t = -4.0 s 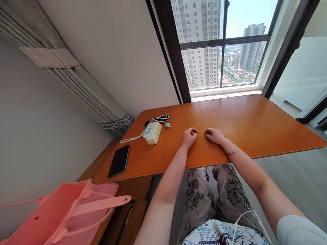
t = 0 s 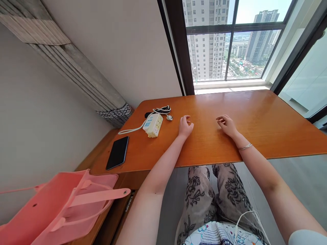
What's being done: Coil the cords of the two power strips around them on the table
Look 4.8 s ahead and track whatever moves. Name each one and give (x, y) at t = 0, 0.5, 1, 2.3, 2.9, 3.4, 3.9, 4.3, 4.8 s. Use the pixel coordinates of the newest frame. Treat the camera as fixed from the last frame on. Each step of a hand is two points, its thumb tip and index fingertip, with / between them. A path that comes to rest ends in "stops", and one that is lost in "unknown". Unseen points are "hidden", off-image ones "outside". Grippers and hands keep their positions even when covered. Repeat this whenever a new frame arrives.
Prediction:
cream power strip with black cord: (156, 126) (156, 128) (160, 127) (200, 122) (198, 125) (197, 125) (193, 123) (183, 116) (171, 117)
white power strip with white cord: (149, 122) (150, 120) (153, 120) (199, 114) (198, 117) (197, 116) (198, 113) (201, 115) (200, 116)
left hand: (190, 124)/(189, 118) (159, 122)/(147, 121) (164, 124)/(157, 118) (197, 128)/(198, 121) (196, 130)/(196, 122) (194, 130)/(197, 124) (191, 127)/(192, 122) (184, 119)/(179, 116) (170, 115)/(163, 118)
right hand: (218, 121)/(216, 121) (216, 125)/(213, 125) (215, 126)/(212, 125) (223, 111)/(218, 115) (217, 118)/(219, 117) (220, 118)/(223, 118) (223, 118)/(220, 114) (231, 111)/(231, 107) (219, 120)/(217, 116)

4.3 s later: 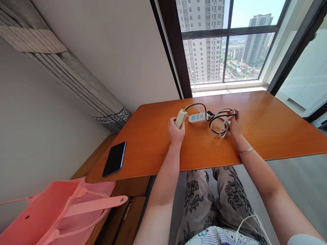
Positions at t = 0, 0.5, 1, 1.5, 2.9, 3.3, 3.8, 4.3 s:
cream power strip with black cord: (180, 119) (168, 121) (166, 123) (167, 123) (168, 124) (169, 123) (173, 119) (188, 134)
left hand: (182, 123)/(177, 119) (167, 119)/(161, 122) (162, 121)/(161, 123) (163, 120)/(162, 123) (163, 120)/(163, 123) (164, 119)/(164, 123) (172, 117)/(164, 117) (189, 136)/(183, 126)
right hand: (229, 113)/(228, 109) (217, 123)/(215, 118) (223, 118)/(221, 117) (239, 109)/(237, 111) (207, 130)/(206, 127) (208, 142)/(199, 140) (207, 130)/(204, 126) (220, 114)/(214, 118)

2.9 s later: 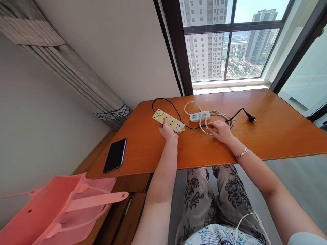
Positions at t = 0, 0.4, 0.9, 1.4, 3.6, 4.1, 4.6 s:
cream power strip with black cord: (169, 121) (169, 121) (174, 116) (189, 131) (192, 140) (192, 142) (194, 143)
left hand: (164, 117)/(164, 120) (165, 116)/(165, 120) (173, 114)/(165, 114) (190, 134)/(184, 123) (182, 101)/(186, 116) (183, 104)/(185, 117) (187, 105)/(190, 118)
right hand: (208, 128)/(207, 125) (209, 140)/(200, 138) (208, 128)/(205, 124) (222, 112)/(215, 116) unknown

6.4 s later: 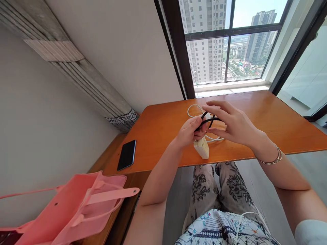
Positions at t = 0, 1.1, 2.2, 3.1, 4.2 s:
cream power strip with black cord: (202, 147) (204, 148) (206, 150) (207, 164) (203, 149)
left hand: (201, 117)/(203, 130) (173, 105)/(182, 118) (205, 122)/(204, 128) (200, 117)/(198, 134) (194, 122)/(193, 132)
right hand: (207, 128)/(201, 110) (223, 124)/(218, 115) (208, 155)/(200, 148) (224, 119)/(212, 126) (224, 139)/(223, 134)

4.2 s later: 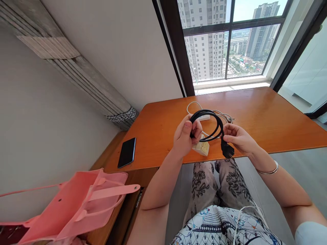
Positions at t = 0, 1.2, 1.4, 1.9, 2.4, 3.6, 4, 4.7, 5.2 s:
cream power strip with black cord: (201, 147) (209, 156) (210, 158) (208, 158) (207, 157) (206, 160) (204, 156) (213, 147) (226, 131)
left hand: (191, 120)/(191, 129) (193, 112)/(197, 131) (198, 119)/(202, 130) (196, 112)/(200, 126) (195, 113)/(191, 127) (204, 116)/(202, 130) (193, 107)/(194, 124) (192, 105)/(188, 119) (192, 108)/(191, 121)
right hand: (222, 137)/(222, 132) (221, 124)/(219, 129) (217, 123)/(221, 126) (222, 125)/(216, 129) (225, 130)/(215, 138) (225, 121)/(217, 121) (235, 132)/(220, 128) (226, 158)/(221, 147) (245, 128)/(217, 117)

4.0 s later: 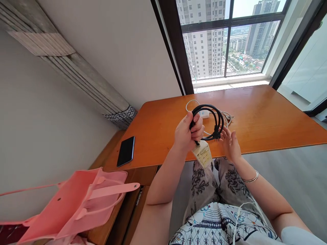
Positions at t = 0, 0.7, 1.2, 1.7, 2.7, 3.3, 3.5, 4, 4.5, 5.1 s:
cream power strip with black cord: (203, 154) (212, 146) (226, 129) (225, 127) (225, 130) (224, 133) (225, 133) (240, 117) (251, 104) (248, 104)
left hand: (192, 105)/(193, 122) (190, 103)/(187, 117) (191, 106)/(190, 120) (199, 122)/(202, 129) (205, 128)/(209, 131) (211, 131)/(216, 134) (212, 132)/(215, 134) (213, 128)/(213, 125) (209, 133)/(210, 130) (211, 135)/(212, 134)
right hand: (234, 130)/(219, 127) (225, 156)/(220, 145) (244, 126)/(216, 115) (227, 119)/(219, 122) (222, 123)/(221, 125) (223, 129)/(219, 130) (223, 127)/(220, 129) (237, 114)/(236, 115) (248, 101)/(248, 104) (245, 101)/(247, 98)

